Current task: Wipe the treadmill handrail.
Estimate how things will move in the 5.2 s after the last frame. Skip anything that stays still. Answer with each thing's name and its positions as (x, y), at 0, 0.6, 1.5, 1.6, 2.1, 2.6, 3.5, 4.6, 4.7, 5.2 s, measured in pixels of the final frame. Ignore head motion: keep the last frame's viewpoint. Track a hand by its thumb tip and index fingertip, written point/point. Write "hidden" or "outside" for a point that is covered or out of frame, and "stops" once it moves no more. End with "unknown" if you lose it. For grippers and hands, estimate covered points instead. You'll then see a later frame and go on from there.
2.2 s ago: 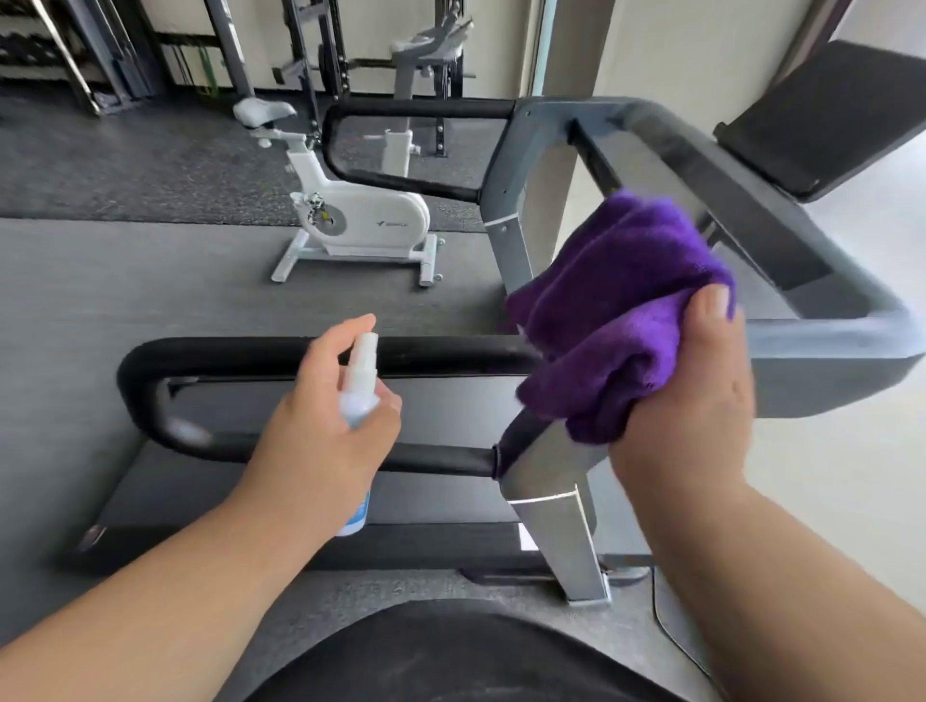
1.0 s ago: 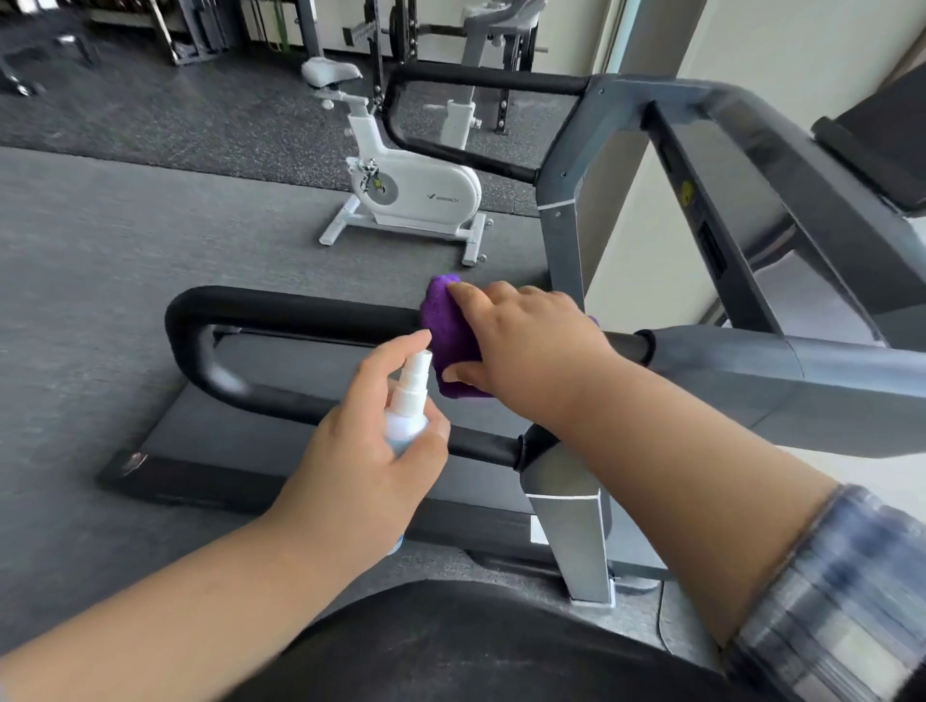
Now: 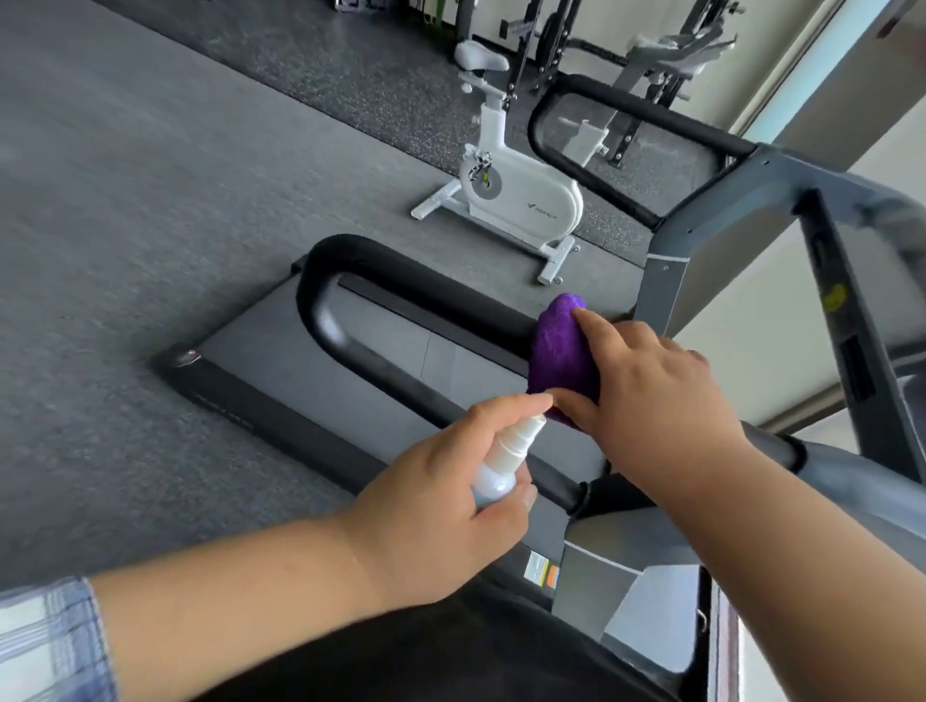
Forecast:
purple cloth: (564, 358) (454, 294) (351, 260) (357, 257) (348, 248) (326, 264) (324, 283) (303, 296) (318, 280) (378, 255)
small white spray bottle: (495, 475) (388, 393) (270, 357) (265, 356) (180, 335) (137, 326) (60, 325) (97, 355) (86, 359) (72, 340)
left hand: (533, 482)/(555, 398) (423, 405)/(445, 321) (307, 370)/(310, 280) (302, 366)/(302, 276) (221, 339)/(217, 260) (175, 326)/(161, 248) (101, 329)/(94, 247) (143, 356)/(128, 271) (132, 361)/(122, 280) (120, 353)/(118, 264)
right hand: (549, 394)/(588, 318) (430, 330)/(493, 294) (315, 277)/(377, 236) (327, 278)/(387, 234) (276, 267)/(319, 230) (278, 243)/(337, 239) (279, 252)/(323, 253) (281, 282)/(302, 275) (278, 261)/(305, 250) (279, 256)/(322, 239)

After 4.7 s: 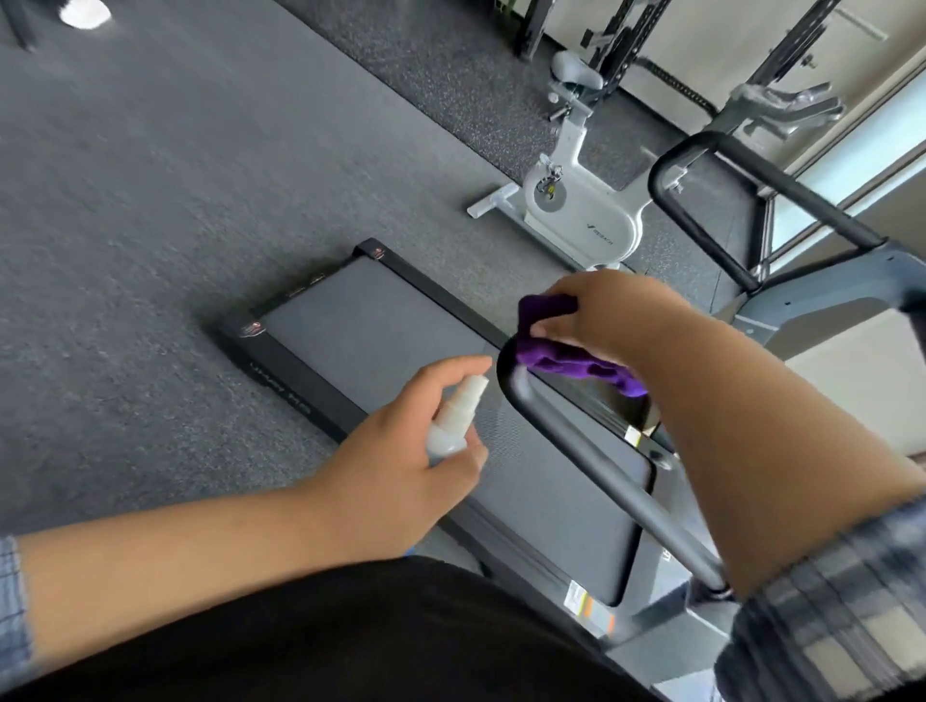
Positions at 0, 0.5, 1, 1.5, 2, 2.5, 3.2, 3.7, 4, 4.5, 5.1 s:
purple cloth: (564, 347) (631, 336) (613, 339) (684, 382) (672, 372) (675, 352) (774, 435) (792, 444) outside (898, 525) outside
small white spray bottle: (446, 437) (475, 433) (590, 481) (588, 476) (617, 490) (523, 445) (548, 443) (694, 511) (749, 544) (864, 656) (907, 693)
left hand: (482, 443)/(494, 366) (506, 449)/(530, 366) (608, 503)/(656, 432) (612, 496)/(645, 415) (635, 511)/(685, 443) (546, 468)/(589, 393) (546, 468)/(625, 426) (683, 532)/(785, 499) (729, 561)/(837, 532) (837, 665)/outside outside
right hand: (535, 325)/(546, 310) (529, 316)/(564, 303) (602, 348)/(628, 299) (669, 381)/(696, 351) (669, 366)/(683, 345) (541, 316)/(571, 300) (756, 392)/(758, 409) (752, 421)/(763, 402) (916, 508)/(899, 498) (831, 518)/(869, 465) (914, 556)/outside

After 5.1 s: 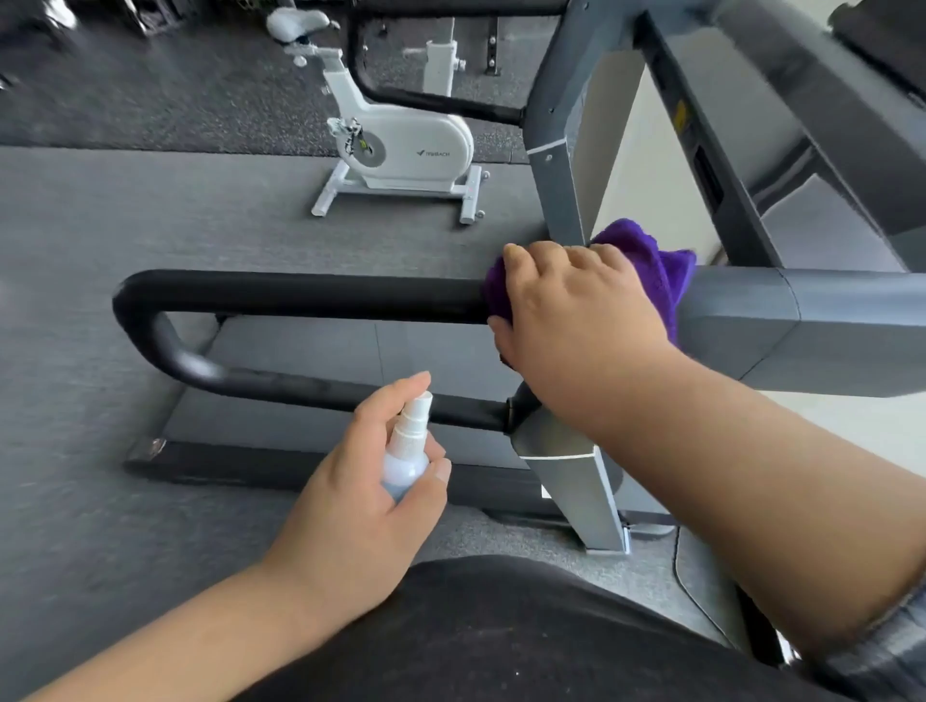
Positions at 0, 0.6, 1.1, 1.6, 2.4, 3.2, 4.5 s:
purple cloth: (622, 275) (551, 288) (488, 305) (416, 303) (211, 295) (141, 300) (120, 295)
small white spray bottle: (402, 466) (445, 487) (448, 493) (401, 488) (133, 428) outside outside
left hand: (442, 474)/(435, 390) (476, 494)/(489, 420) (481, 501)/(478, 412) (438, 489)/(431, 405) (191, 429)/(152, 351) (43, 434)/(20, 355) outside
right hand: (500, 310)/(528, 265) (478, 313)/(530, 278) (468, 340)/(497, 258) (410, 350)/(409, 241) (196, 318)/(197, 237) (119, 325)/(133, 316) (118, 355)/(91, 307)

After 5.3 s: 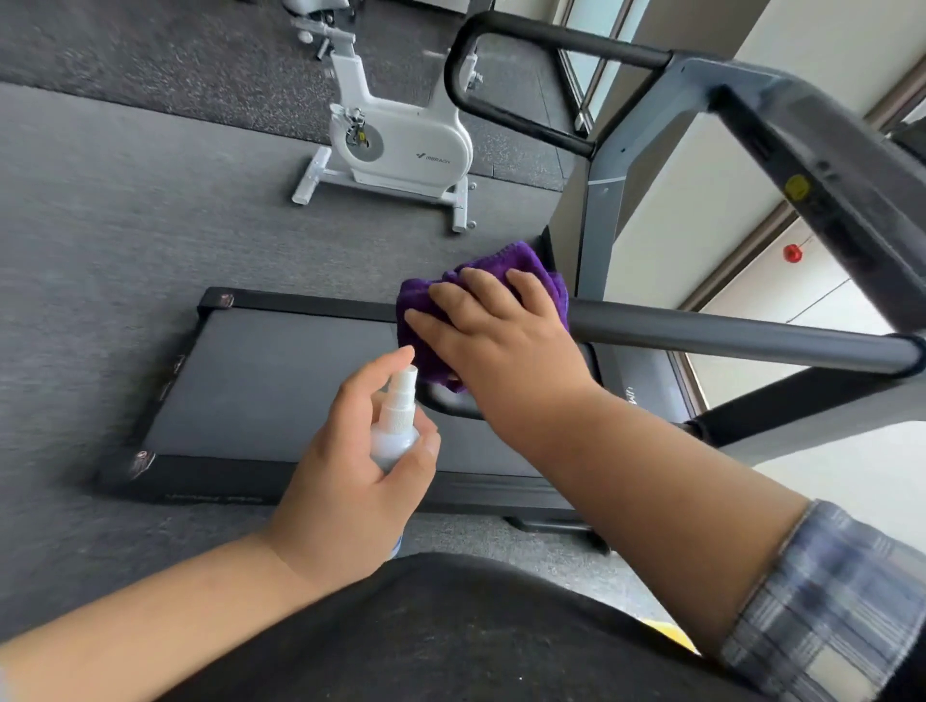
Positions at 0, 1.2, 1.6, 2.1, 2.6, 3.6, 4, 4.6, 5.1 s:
purple cloth: (480, 304) (656, 325) (824, 352) (808, 337) (851, 342) (522, 294) (477, 316) (465, 420) (591, 489)
small white spray bottle: (392, 444) (595, 445) (732, 443) (830, 469) (874, 490) (426, 497) (365, 517) (359, 523) (515, 490)
left hand: (435, 439)/(420, 359) (610, 451)/(646, 382) (750, 451)/(773, 377) (826, 468)/(864, 406) (865, 489)/(913, 425) (464, 492)/(462, 410) (411, 514)/(414, 435) (401, 517)/(413, 447) (532, 488)/(575, 442)
right hand: (454, 366)/(423, 303) (573, 308)/(626, 304) (794, 300)/(767, 319) (725, 381)/(760, 301) (795, 375)/(808, 300) (422, 354)/(427, 303) (413, 370)/(400, 366) (401, 497)/(381, 459) (621, 453)/(603, 430)

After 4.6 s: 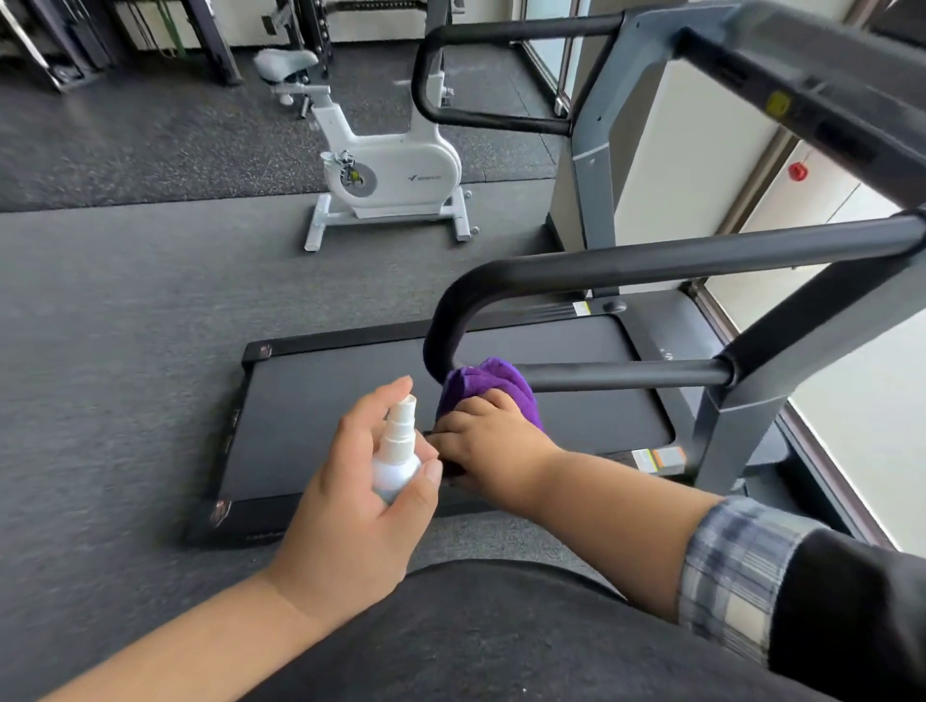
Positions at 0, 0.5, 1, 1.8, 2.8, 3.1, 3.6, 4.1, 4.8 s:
purple cloth: (488, 394) (614, 426) (699, 363) (651, 372) (573, 375) (495, 369) (478, 330) (472, 320) (453, 357)
small white spray bottle: (394, 470) (530, 426) (655, 378) (674, 382) (583, 450) (562, 468) (522, 483) (478, 470) (424, 398)
left hand: (433, 468)/(422, 393) (551, 428)/(570, 367) (659, 384)/(673, 314) (677, 381)/(679, 315) (596, 439)/(567, 379) (577, 459)/(548, 399) (541, 477)/(503, 413) (502, 467)/(466, 403) (450, 409)/(438, 336)
right hand: (443, 474)/(419, 444) (634, 385)/(616, 370) (662, 400)/(663, 341) (656, 404)/(636, 342) (573, 401)/(555, 334) (486, 365)/(478, 321) (495, 309)/(493, 279) (453, 332)/(467, 296) (448, 374)/(454, 340)

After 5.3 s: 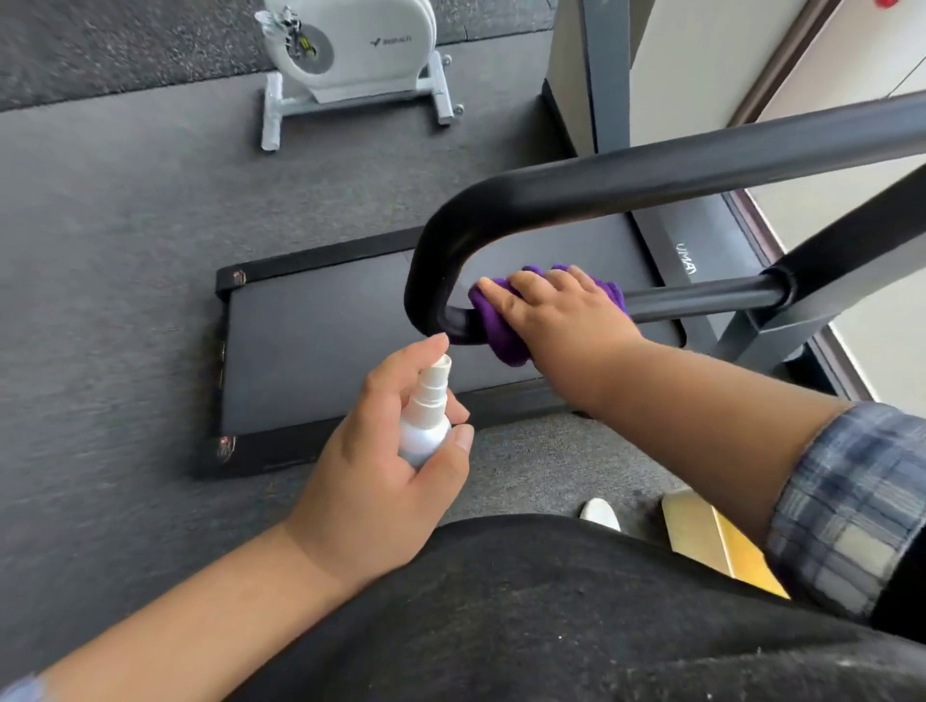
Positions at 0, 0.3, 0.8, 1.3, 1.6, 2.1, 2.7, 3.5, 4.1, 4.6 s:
purple cloth: (528, 308) (479, 320) (528, 309) (581, 308) (542, 314) (544, 310) (706, 291) (693, 301) (620, 307) (662, 309)
small white spray bottle: (422, 433) (360, 456) (390, 453) (445, 444) (427, 448) (517, 400) (759, 322) (837, 312) (792, 353) (762, 360)
left hand: (463, 429)/(454, 342) (407, 451)/(382, 364) (436, 452)/(420, 364) (484, 446)/(474, 364) (469, 447)/(459, 365) (549, 407)/(554, 323) (772, 338)/(808, 244) (837, 325)/(871, 230) (797, 363)/(804, 275) (767, 364)/(782, 278)
right hand: (533, 351)/(485, 267) (443, 382)/(450, 279) (414, 348)/(443, 299) (508, 354)/(508, 285) (441, 324)/(462, 264) (491, 360)/(486, 282) (695, 337)/(692, 251) (711, 331)/(684, 245) (624, 340)/(599, 272) (662, 339)/(642, 271)

